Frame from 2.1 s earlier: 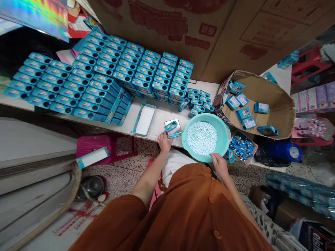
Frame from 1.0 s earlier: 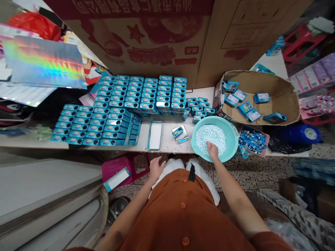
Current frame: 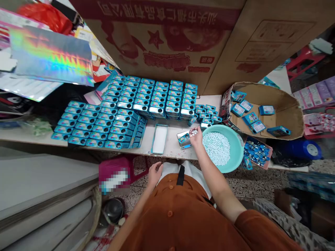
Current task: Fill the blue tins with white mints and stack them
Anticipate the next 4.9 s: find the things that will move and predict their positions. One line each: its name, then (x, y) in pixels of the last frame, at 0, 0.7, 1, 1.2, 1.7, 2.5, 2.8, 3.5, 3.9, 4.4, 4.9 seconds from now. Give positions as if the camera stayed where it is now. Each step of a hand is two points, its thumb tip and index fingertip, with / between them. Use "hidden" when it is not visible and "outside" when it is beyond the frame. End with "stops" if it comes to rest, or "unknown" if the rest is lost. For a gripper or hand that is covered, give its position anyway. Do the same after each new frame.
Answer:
left hand: (161, 166)/(161, 164) (160, 174)/(160, 172) (160, 174)/(160, 172) (160, 173)/(160, 171) (165, 169)/(164, 168) (164, 171)/(163, 170) (162, 173)/(162, 171) (170, 150)/(170, 149) (179, 146)/(179, 143) (185, 144)/(185, 139) (190, 144)/(187, 137)
right hand: (198, 126)/(196, 130) (195, 122)/(193, 131) (196, 123)/(195, 132) (204, 126)/(202, 134) (219, 139)/(216, 145) (189, 136)/(187, 136) (186, 136)/(186, 132) (213, 148)/(209, 149) (211, 152)/(209, 149) (213, 151)/(210, 150) (216, 152)/(212, 153)

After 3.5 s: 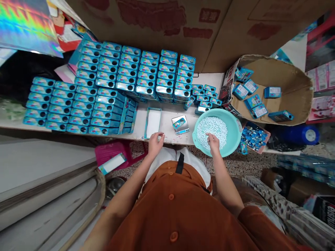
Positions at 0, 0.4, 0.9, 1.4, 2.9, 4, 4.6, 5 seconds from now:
blue mint tin: (179, 123) (179, 123) (180, 123) (182, 121) (155, 111) stops
left hand: (163, 136)/(164, 135) (173, 131)/(174, 128) (180, 129)/(180, 124) (185, 129)/(182, 121) (149, 113)/(156, 108) (154, 115)/(149, 109) (155, 111)/(148, 108) (152, 112)/(147, 108)
right hand: (209, 134)/(206, 135) (208, 137)/(206, 135) (209, 136)/(206, 136) (212, 138)/(208, 139) (200, 145)/(198, 144) (162, 112)/(162, 109) (162, 113)/(162, 110) (162, 114)/(164, 107)

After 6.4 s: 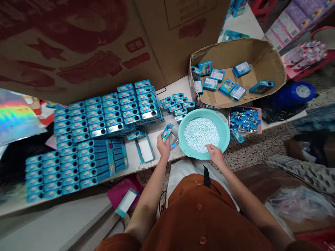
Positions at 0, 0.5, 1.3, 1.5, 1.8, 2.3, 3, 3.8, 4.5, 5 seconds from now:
blue mint tin: (167, 132) (163, 141) (183, 144) (183, 143) (174, 143) (159, 140) (163, 138) (163, 138) (164, 136) (180, 140)
left hand: (167, 136)/(163, 133) (164, 145)/(160, 143) (182, 149)/(180, 141) (183, 149)/(179, 142) (176, 149)/(168, 142) (161, 144)/(156, 141) (169, 161)/(159, 156) (170, 164)/(164, 160) (167, 138)/(162, 135) (181, 143)/(179, 136)

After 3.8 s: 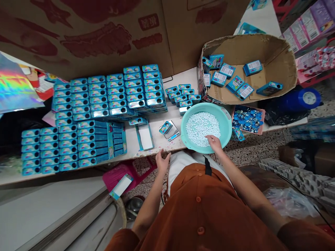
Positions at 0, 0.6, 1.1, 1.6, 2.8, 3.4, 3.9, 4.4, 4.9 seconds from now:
blue mint tin: (165, 128) (167, 125) (183, 130) (162, 131) (165, 129) (165, 129) (178, 127) (183, 129) (157, 139)
left hand: (170, 154)/(163, 150) (170, 127)/(166, 124) (185, 133)/(184, 125) (166, 133)/(158, 131) (169, 154)/(160, 150) (166, 138)/(156, 132) (177, 131)/(175, 123) (181, 133)/(181, 126) (159, 141)/(153, 139)

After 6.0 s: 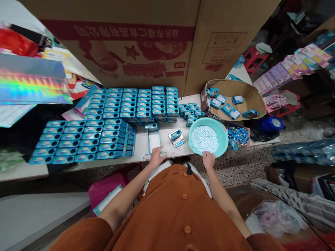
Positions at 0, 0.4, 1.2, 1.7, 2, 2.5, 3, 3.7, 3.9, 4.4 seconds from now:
blue mint tin: (175, 135) (175, 135) (155, 136) (153, 130) stops
blue mint tin: (191, 122) (191, 122) (191, 122) (191, 122) (191, 122) (191, 122) (188, 124) (175, 135) stops
left hand: (165, 156)/(163, 147) (163, 154)/(161, 147) (153, 140)/(158, 133) (150, 133)/(155, 128) (152, 132)/(154, 127) (183, 129)/(184, 121) (186, 126)/(186, 122) (174, 138)/(172, 133) (171, 144)/(165, 135) (166, 156)/(161, 148)
right hand: (205, 152)/(203, 155) (204, 152)/(202, 154) (182, 151)/(180, 151) (158, 152)/(159, 153) (161, 151)/(160, 153) (171, 152)/(170, 147) (197, 148)/(195, 145) (198, 146)/(197, 145) stops

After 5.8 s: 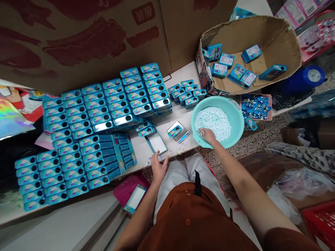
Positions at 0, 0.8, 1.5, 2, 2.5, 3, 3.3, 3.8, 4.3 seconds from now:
left hand: (167, 157)/(160, 151) (159, 164)/(154, 160) (158, 165)/(152, 161) (158, 162)/(154, 158) (163, 158)/(159, 153) (165, 153)/(161, 149) (163, 153)/(160, 148) (160, 153)/(157, 149) (159, 151)/(156, 147)
right hand: (199, 129)/(202, 135) (186, 112)/(182, 119) (185, 112)/(184, 122) (209, 116)/(207, 126) (218, 126)/(216, 132) (204, 127)/(204, 127) (183, 129)/(179, 129) (179, 129)/(176, 128) (179, 129)/(177, 128)

